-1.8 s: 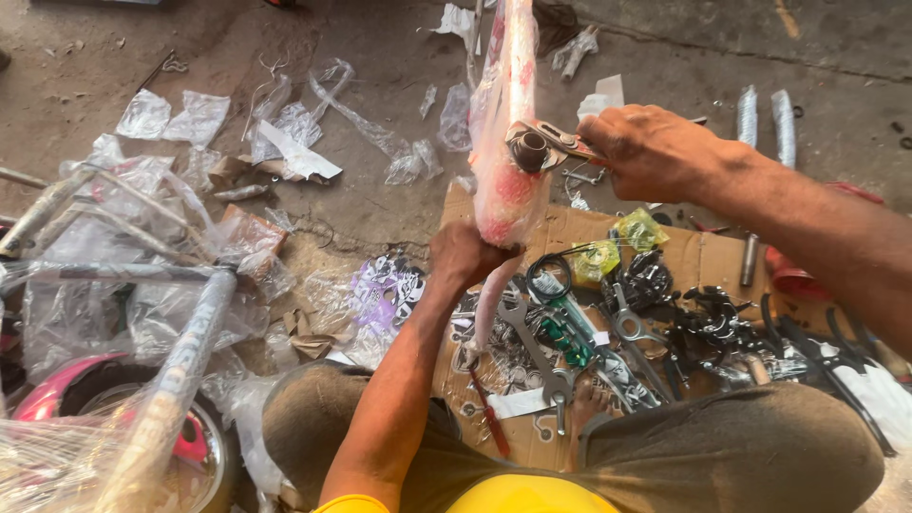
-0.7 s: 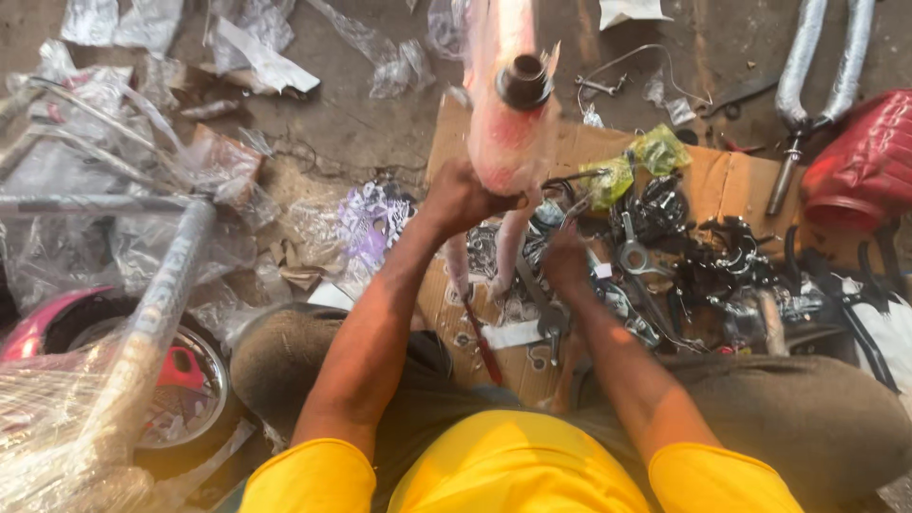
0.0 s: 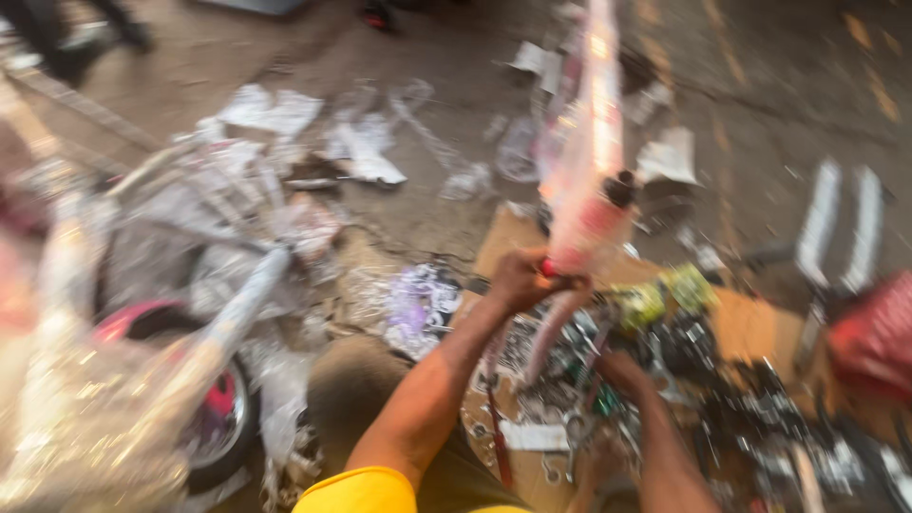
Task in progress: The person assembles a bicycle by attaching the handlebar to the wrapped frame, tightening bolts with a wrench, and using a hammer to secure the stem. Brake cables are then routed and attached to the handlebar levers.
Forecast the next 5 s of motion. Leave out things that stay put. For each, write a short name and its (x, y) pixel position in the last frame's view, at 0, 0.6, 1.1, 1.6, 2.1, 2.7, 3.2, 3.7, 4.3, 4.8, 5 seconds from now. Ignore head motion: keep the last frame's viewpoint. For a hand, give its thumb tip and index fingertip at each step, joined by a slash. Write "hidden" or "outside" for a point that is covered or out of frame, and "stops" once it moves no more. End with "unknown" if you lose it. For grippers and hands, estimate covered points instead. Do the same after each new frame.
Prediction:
pink bicycle frame wrapped in plastic: (591, 128) (600, 99) (574, 113) (638, 127) (641, 111) (629, 117) (596, 103) (582, 112) (622, 123) (611, 128) (605, 132)
red bicycle fork wrapped in plastic: (527, 328) (536, 335) (551, 356) (591, 341) (609, 334) (599, 332) (597, 309) (587, 324) (574, 346) (566, 344) (558, 354)
large flat double-ended spanner: (616, 303) (674, 192) (631, 249) (750, 212) (809, 199) (782, 146) (715, 213) (715, 178) (714, 133) (749, 151) (765, 193)
left hand: (575, 290)/(566, 268) (591, 277)/(578, 258) (598, 310)/(585, 284) (595, 234)/(582, 210) (693, 226)/(665, 196) (657, 240)/(657, 204) (650, 240)/(636, 203) (647, 226)/(626, 196) (657, 237)/(652, 199) (647, 244)/(637, 201) (631, 271)/(590, 214)
right hand: (579, 350)/(583, 362) (622, 218)/(635, 196) (608, 242)/(614, 213) (668, 231)/(679, 198) (735, 237)/(744, 213) (776, 90)/(756, 91) (780, 166)/(763, 184) (714, 178)/(719, 178) (649, 152)/(642, 146) (670, 169)/(675, 173) (681, 208)/(684, 196)

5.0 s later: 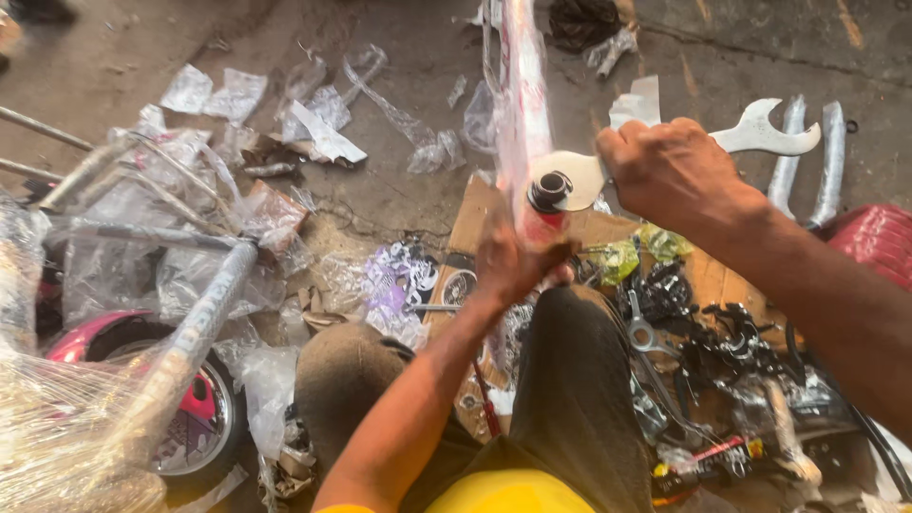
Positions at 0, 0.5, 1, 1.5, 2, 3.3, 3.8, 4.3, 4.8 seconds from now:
pink bicycle frame wrapped in plastic: (527, 93) (521, 96) (534, 92) (526, 95) (534, 90) (530, 90) (538, 91) (554, 61) (556, 56)
red bicycle fork wrapped in plastic: (502, 335) (499, 334) (505, 330) (500, 331) (503, 328) (519, 319) (520, 304) (521, 295) (529, 300)
large flat double-ended spanner: (670, 154) (671, 224) (633, 104) (654, 151) (658, 146) (599, 182) (566, 283) (542, 352) (542, 352)
left hand: (568, 241)/(523, 183) (567, 275)/(539, 254) (567, 275)/(541, 252) (563, 268)/(533, 252) (567, 272)/(542, 246) (553, 268)/(528, 247) (529, 260)/(520, 246) (516, 213)/(505, 212) (518, 237)/(508, 234)
right hand: (613, 169)/(616, 155) (603, 217)/(623, 197) (596, 116)/(598, 114) (620, 183)/(671, 169) (645, 129)/(648, 132) (585, 209)/(615, 199) (552, 260)/(550, 256) (542, 241)/(536, 242) (542, 210)/(545, 196)

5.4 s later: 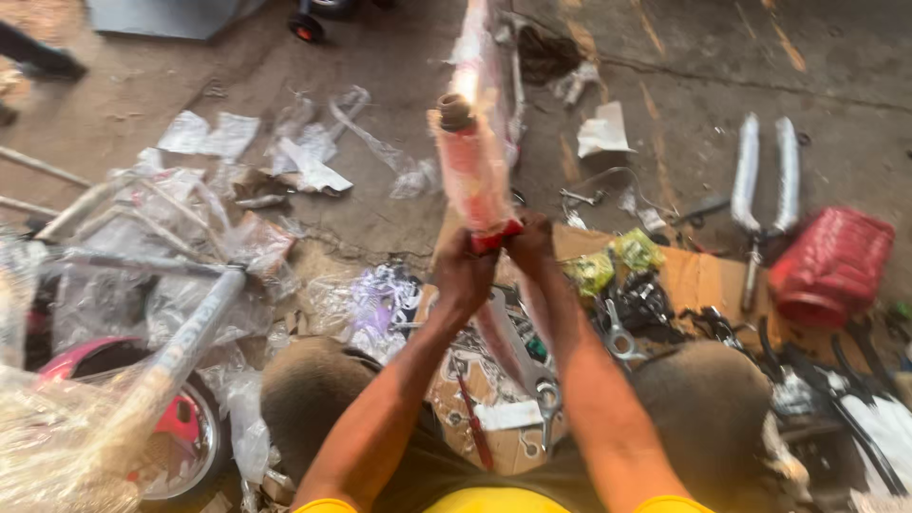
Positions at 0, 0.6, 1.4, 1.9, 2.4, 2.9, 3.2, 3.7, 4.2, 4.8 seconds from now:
pink bicycle frame wrapped in plastic: (475, 78) (461, 106) (536, 161) (586, 162) (599, 198) (572, 176) (574, 173) (537, 157) (509, 130) (503, 115)
red bicycle fork wrapped in plastic: (510, 299) (500, 306) (502, 342) (566, 330) (585, 329) (566, 323) (565, 333) (514, 351) (487, 354) (503, 350)
black handlebar with stem and brake levers: (841, 413) (841, 413) (841, 413) (841, 413) (841, 413) (884, 443) (866, 452) (887, 501) (895, 334) (702, 47)
sheet of bubble wrap: hidden hidden outside outside outside outside outside outside (756, 389) (633, 487)
left hand: (493, 239)/(479, 242) (493, 247)/(489, 239) (593, 225)/(578, 191) (588, 212)/(587, 201) (572, 221)/(563, 214) (545, 219)/(543, 206) (581, 219)/(580, 204) (566, 211)/(557, 189) (556, 210)/(541, 179) (550, 202)/(550, 177)
right hand: (491, 214)/(494, 208) (507, 262)/(521, 263) (524, 297)/(541, 274) (796, 338)/(811, 310) (780, 456)/(794, 453) (865, 504)/(904, 510) (831, 505)/(858, 512) (845, 471)/(858, 476) (894, 274)/(895, 295) (639, 25)/(711, 0)

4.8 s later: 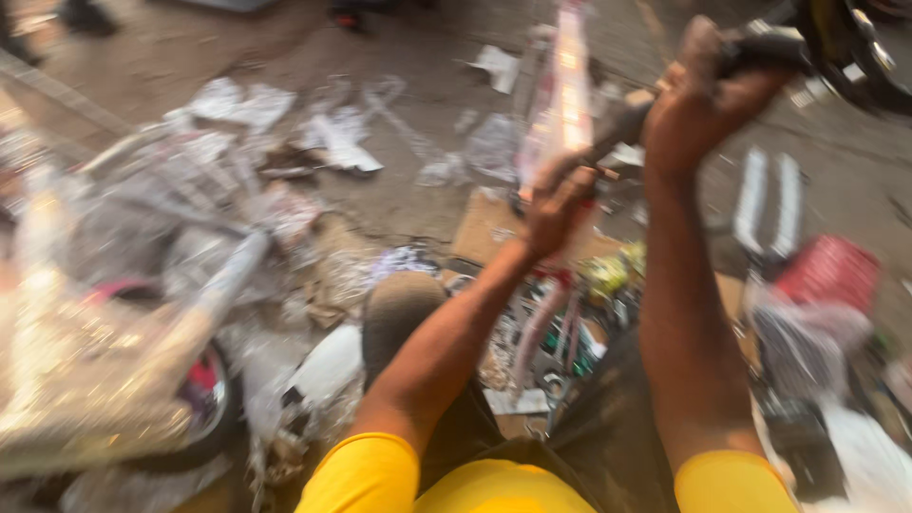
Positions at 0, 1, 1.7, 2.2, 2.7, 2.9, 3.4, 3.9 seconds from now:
pink bicycle frame wrapped in plastic: (563, 100) (563, 121) (562, 115) (560, 110) (563, 113) (562, 110) (563, 109) (563, 100)
red bicycle fork wrapped in plastic: (534, 321) (514, 314) (519, 313) (522, 310) (522, 307) (523, 308) (515, 311) (516, 316)
black handlebar with stem and brake levers: (762, 50) (700, 42) (686, 29) (694, 41) (693, 45) (686, 43) (730, 75) (695, 87)
small round silver piece: hidden hidden hidden hidden (15, 85) (35, 95) hidden hidden
left hand: (594, 186)/(598, 161) (87, 71)/(156, 42) outside/(55, 37) outside outside outside (457, 55)/(473, 68) (609, 104)/(617, 115)
right hand: (711, 25)/(773, 12) (656, 43)/(672, 52) (656, 49)/(654, 65) (659, 45)/(664, 61) (665, 60)/(661, 81) (668, 57)/(664, 75) (647, 64)/(673, 60) (677, 115)/(653, 113)

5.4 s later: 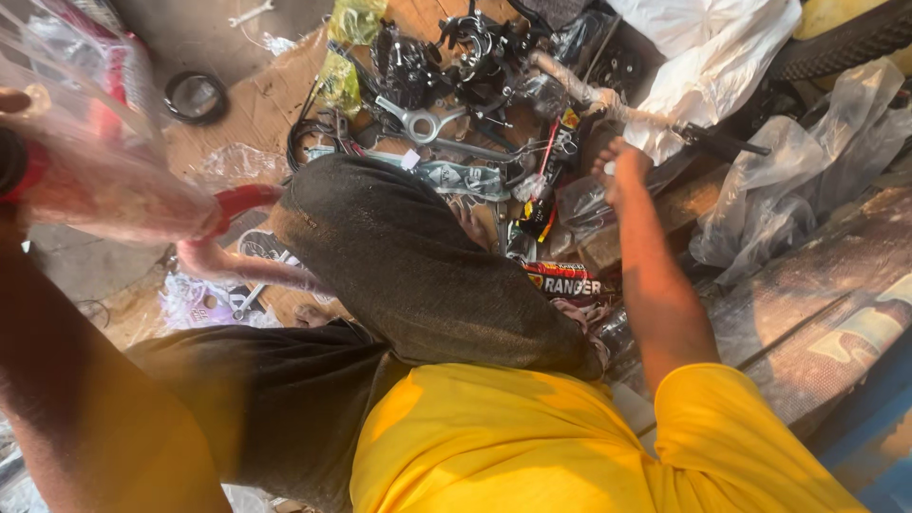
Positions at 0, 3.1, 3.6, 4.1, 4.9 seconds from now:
pink bicycle frame wrapped in plastic: (86, 150) outside outside outside outside
red bicycle fork wrapped in plastic: (242, 235) (256, 288) (172, 362) (108, 392) (9, 483)
left hand: (2, 80)/(28, 76) outside unknown
right hand: (617, 128)/(610, 131) outside unknown

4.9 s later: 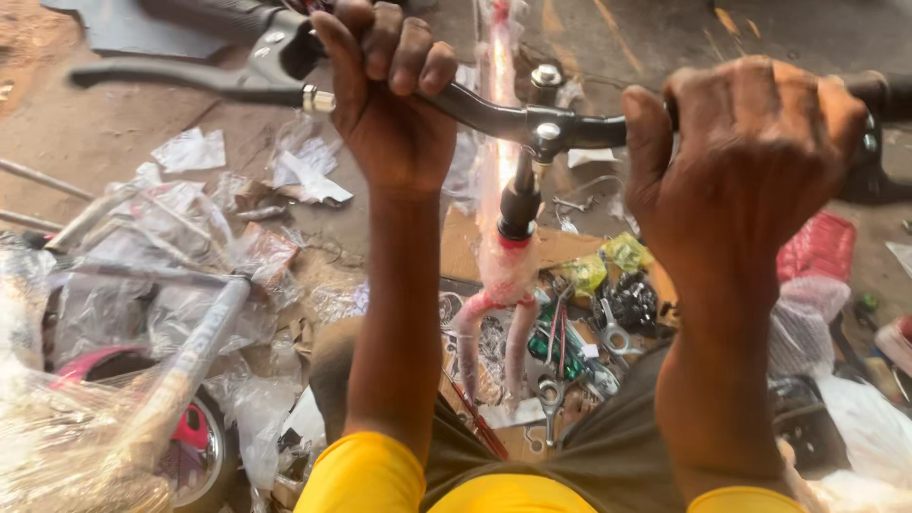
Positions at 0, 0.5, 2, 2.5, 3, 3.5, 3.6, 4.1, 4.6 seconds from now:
pink bicycle frame wrapped in plastic: (499, 157) (513, 180) (522, 172) (520, 189) (509, 140) (479, 125) (481, 104) (492, 112) hidden
red bicycle fork wrapped in plastic: (493, 342) (494, 340) (519, 320) (519, 336) (505, 347) (502, 335) (501, 336) (496, 336) (509, 335)
black handlebar with stem and brake levers: (546, 131) hidden (572, 129) (594, 133) (597, 129) (610, 136) (617, 137) (632, 146) (537, 199)
right hand: (652, 98)/(684, 102) (502, 307)/(512, 292) (777, 107)/(717, 90) (742, 92)/(713, 113) (627, 156)/(618, 167) (476, 86)/(484, 95) (479, 5)/(480, 39) (504, 90)/(488, 98) (728, 244)/(798, 197)

